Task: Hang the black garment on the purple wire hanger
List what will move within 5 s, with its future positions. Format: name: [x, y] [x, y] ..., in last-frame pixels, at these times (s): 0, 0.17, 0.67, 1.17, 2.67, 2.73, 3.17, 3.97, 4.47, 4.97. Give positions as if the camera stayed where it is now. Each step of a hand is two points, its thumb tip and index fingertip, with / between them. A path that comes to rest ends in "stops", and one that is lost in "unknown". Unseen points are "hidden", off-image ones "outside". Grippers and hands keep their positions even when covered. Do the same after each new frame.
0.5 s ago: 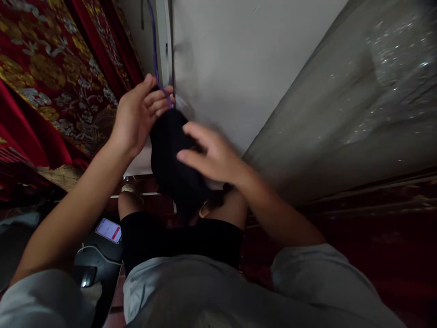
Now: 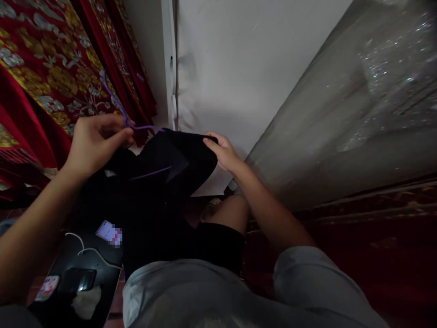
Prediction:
black garment: [158, 178] [170, 166] [172, 146] [181, 155] [183, 153] [184, 152] [184, 154] [181, 170] [177, 194] [180, 167]
purple wire hanger: [140, 132] [144, 117] [159, 88] [176, 100] stops
left hand: [138, 131]/[135, 134] [135, 111]/[128, 100] [167, 159]/[168, 147] [181, 183]/[180, 179] [191, 192]/[192, 191] [193, 191]/[195, 191] [186, 125]/[184, 120] [144, 173]/[146, 177] [163, 174]/[177, 174] [141, 170]/[137, 175]
right hand: [201, 136]/[198, 141] [210, 114]/[204, 123] [227, 91]/[217, 102] [244, 121]/[238, 119] [179, 128]/[181, 136] [181, 113]/[183, 124] [186, 113]/[191, 125] [190, 181]/[191, 181] [173, 172]/[169, 169] [197, 133]/[202, 135]

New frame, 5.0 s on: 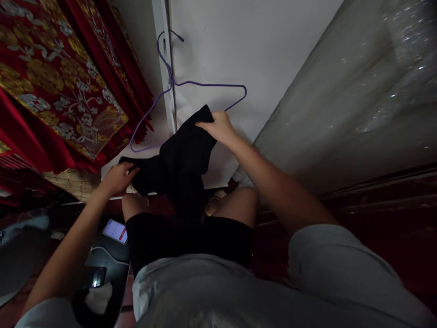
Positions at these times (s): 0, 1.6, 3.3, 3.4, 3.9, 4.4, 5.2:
black garment: [181, 164] [183, 147] [179, 157] [180, 156] [170, 151] [185, 144] [182, 144]
purple wire hanger: [179, 98] [159, 80] [172, 88] [178, 89] [174, 100] stops
left hand: [140, 169]/[137, 175] [130, 106]/[131, 105] unknown
right hand: [196, 126]/[201, 128] [269, 64]/[229, 77] [198, 133]/[200, 89] [196, 137]/[201, 109] [186, 184]/[191, 192] [185, 184]/[190, 196] [186, 189]/[187, 193]

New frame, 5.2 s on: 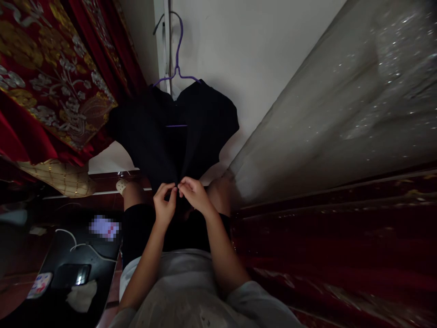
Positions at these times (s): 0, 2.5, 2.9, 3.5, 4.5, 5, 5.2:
black garment: [176, 138] [169, 188] [173, 170] [180, 157] [193, 143] [184, 149] [186, 144]
purple wire hanger: [177, 84] [177, 84] [177, 84] [195, 84] [169, 66] [177, 73] [179, 69]
left hand: [176, 187]/[178, 186] [163, 148]/[165, 151] [157, 188]/[153, 188] [130, 122]/[119, 134] [131, 75]/[131, 79] [129, 92]/[124, 99] [142, 95]/[143, 90]
right hand: [178, 185]/[179, 189] [162, 173]/[160, 163] unknown

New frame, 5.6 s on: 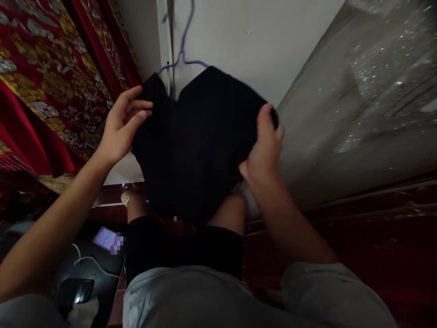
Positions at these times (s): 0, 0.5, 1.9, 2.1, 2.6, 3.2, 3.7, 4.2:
black garment: [195, 144] [141, 202] [175, 157] [176, 151] [174, 155] [173, 157] [175, 157] [175, 160]
purple wire hanger: [182, 66] [126, 159] [170, 105] stops
left hand: [151, 111]/[147, 90] [130, 169]/[130, 171] [178, 193]/[174, 195] [184, 194]/[179, 192] [180, 199]/[170, 186] [181, 206]/[178, 207] [170, 142]/[171, 134] [177, 123]/[176, 128]
right hand: [256, 113]/[248, 101] [177, 161]/[172, 153] [227, 131]/[231, 126] [194, 178]/[196, 174] [181, 195]/[180, 195] [180, 140]/[180, 146] [179, 126]/[181, 130] [179, 132]/[179, 135]

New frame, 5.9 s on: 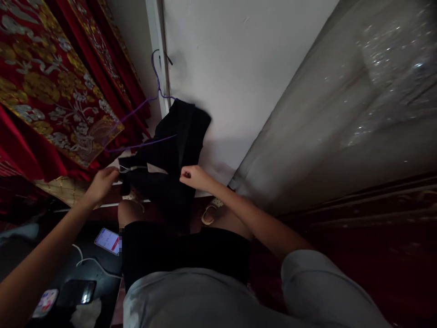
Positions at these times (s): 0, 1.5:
black garment: [174, 159] [173, 177]
purple wire hanger: [152, 114] [174, 111]
left hand: [122, 172]/[119, 177] [124, 144]/[132, 144]
right hand: [182, 178]/[184, 180] [181, 139]/[185, 144]

